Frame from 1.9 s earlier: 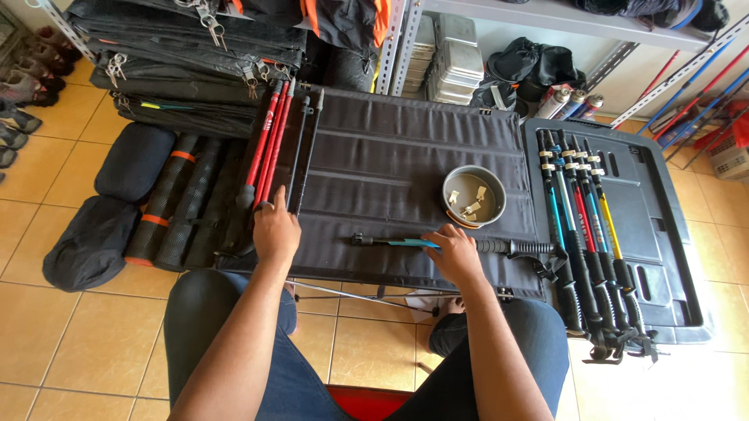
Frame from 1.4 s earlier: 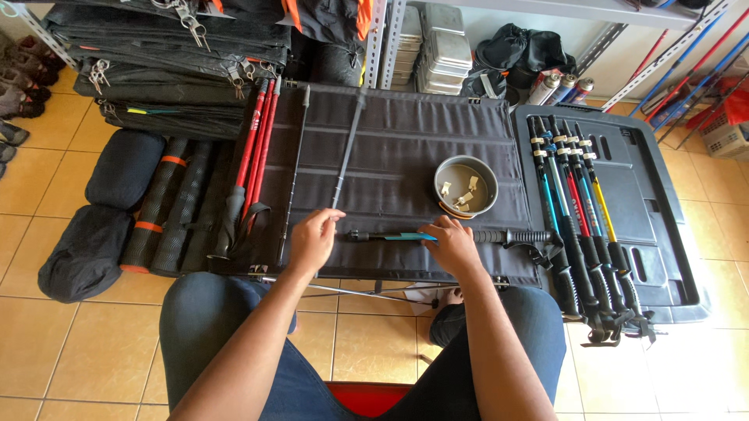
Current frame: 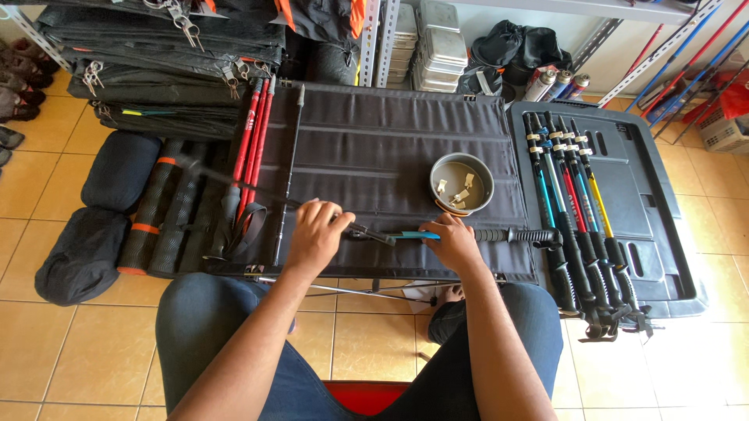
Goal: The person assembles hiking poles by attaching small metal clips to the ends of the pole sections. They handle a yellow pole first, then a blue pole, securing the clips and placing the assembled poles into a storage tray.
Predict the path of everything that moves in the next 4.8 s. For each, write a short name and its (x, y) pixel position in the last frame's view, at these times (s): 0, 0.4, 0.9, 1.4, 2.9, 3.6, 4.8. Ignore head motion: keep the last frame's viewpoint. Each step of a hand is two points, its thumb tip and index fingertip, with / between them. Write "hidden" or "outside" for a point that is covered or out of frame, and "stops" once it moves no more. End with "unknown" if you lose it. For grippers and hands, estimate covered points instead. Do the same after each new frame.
blue hiking pole with black grip: (463, 235) (468, 232) (472, 243) (483, 237) (481, 236) (480, 245) (479, 242)
thin black pole section with gray tip: (281, 200) (256, 224) (262, 226) (257, 221) (261, 225) (286, 218) (345, 224)
left hand: (346, 218)/(347, 222) (354, 230)/(356, 215) (355, 234)/(366, 224) (344, 231)/(357, 220) (352, 235)/(364, 226) (347, 230)/(346, 220) (342, 228)/(344, 219)
right hand: (425, 242)/(421, 230) (436, 239)/(434, 228) (386, 237)/(385, 225) (403, 235)/(401, 225) (398, 238)/(393, 225) (399, 239)/(397, 229) (401, 238)/(400, 231)

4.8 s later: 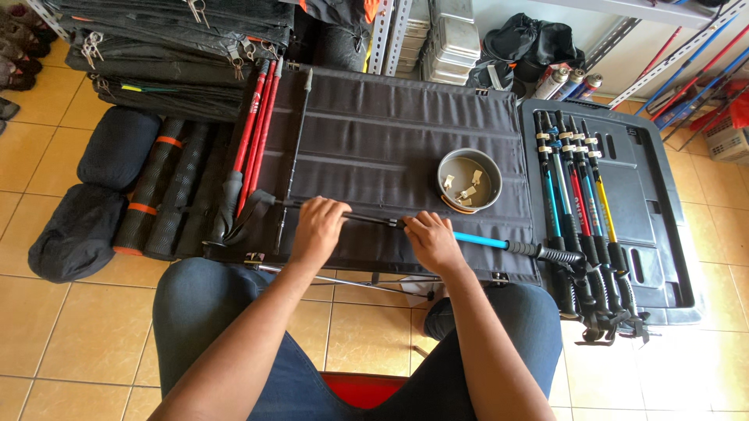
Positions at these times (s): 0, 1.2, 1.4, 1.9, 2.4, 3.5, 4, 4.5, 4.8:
thin black pole section with gray tip: (349, 215) (363, 229) stops
left hand: (345, 219)/(348, 209) (361, 222)/(363, 221) (364, 237)/(373, 216) (371, 230)/(371, 217) (367, 236)/(368, 221) stops

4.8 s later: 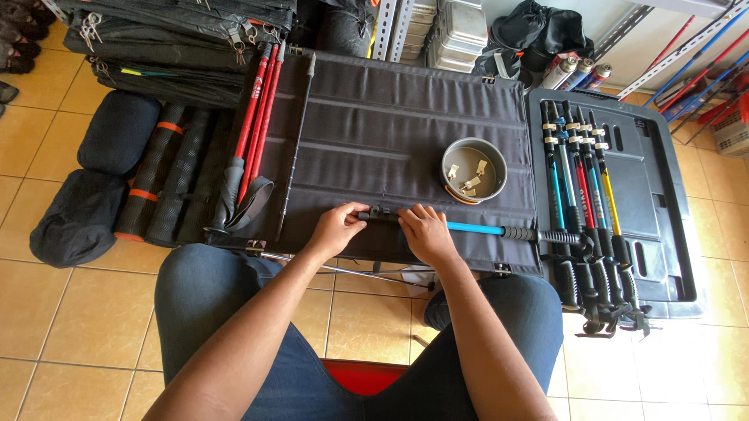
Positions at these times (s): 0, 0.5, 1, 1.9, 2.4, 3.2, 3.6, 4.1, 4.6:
thin black pole section with gray tip: (365, 215) (365, 215) (366, 215) (366, 216) (363, 217) (355, 213) (344, 213) (341, 215) (339, 217)
left hand: (366, 224)/(369, 207) (364, 223)/(369, 206) (364, 224)/(365, 203) (373, 224)/(373, 203) (373, 226)/(373, 211) (344, 215)/(353, 193) (376, 232)/(385, 205) (377, 228)/(383, 215) (375, 228)/(382, 215)
right hand: (399, 221)/(400, 219) (399, 221)/(400, 219) (400, 221)/(399, 217) (398, 225)/(396, 218) (397, 224)/(396, 217) (397, 223)/(397, 214) (397, 229)/(398, 216) (416, 211)/(416, 205) (454, 175)/(458, 159)

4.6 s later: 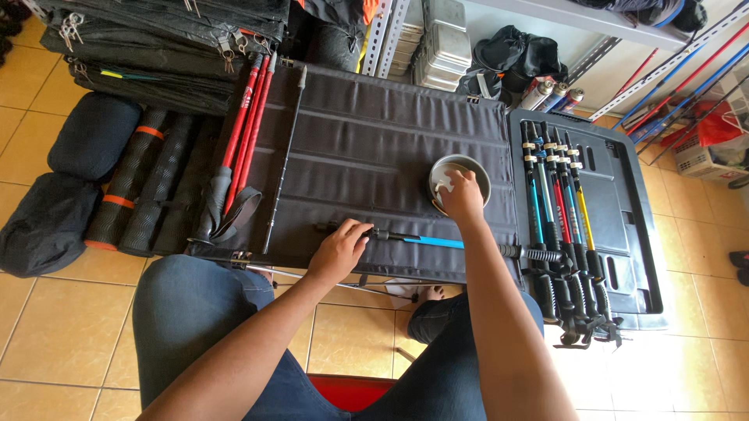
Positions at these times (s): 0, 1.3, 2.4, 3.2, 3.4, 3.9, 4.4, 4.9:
small cream clip: hidden hidden hidden (387, 236) (383, 245) (374, 245) (375, 243) (373, 235)
right hand: (441, 189)/(445, 174) (397, 240)/(396, 226) (388, 242)/(389, 235) (382, 242)/(387, 230) (381, 245)/(384, 232) (374, 246)/(377, 237) (376, 242)/(379, 237) (380, 236)/(379, 231)

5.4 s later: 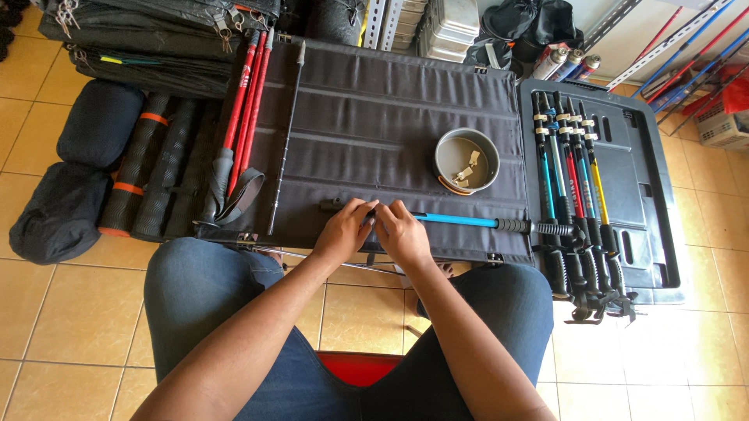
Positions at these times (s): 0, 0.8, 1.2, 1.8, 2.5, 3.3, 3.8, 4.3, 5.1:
small cream clip: hidden hidden (380, 217) (379, 222) (382, 219) (384, 228) (385, 234) hidden hidden
right hand: (378, 219)/(378, 215) (385, 218)/(385, 218) (380, 215)/(387, 212) (379, 216)/(383, 215) (382, 222)/(383, 212) (385, 236)/(379, 231) (413, 214)/(407, 204) (425, 191)/(427, 192) (460, 180)/(461, 173)

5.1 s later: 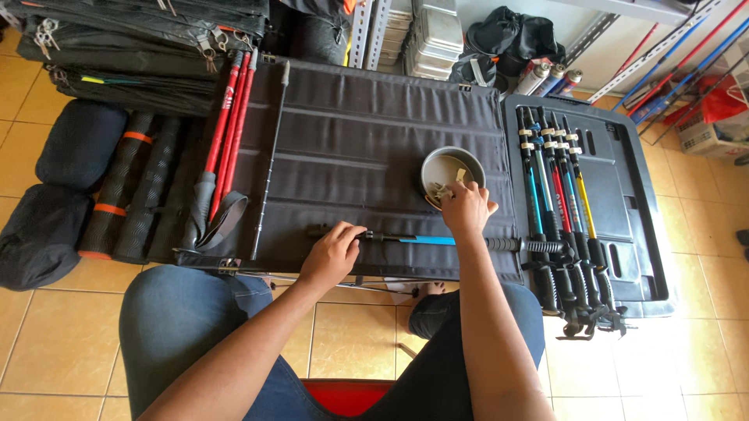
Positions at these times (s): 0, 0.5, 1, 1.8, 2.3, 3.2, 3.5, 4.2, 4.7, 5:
small cream clip: (448, 192) hidden hidden (367, 250) (367, 247) (365, 240) (365, 239) (364, 238) (364, 240) (366, 247)
right hand: (447, 198)/(448, 191) (417, 222)/(409, 214) (376, 248)/(372, 240) (375, 254)/(378, 244) (370, 254)/(375, 246) (375, 243)/(376, 235) (445, 193)/(444, 191) (437, 194)/(429, 184) (412, 213)/(408, 204) (378, 227)/(374, 220)

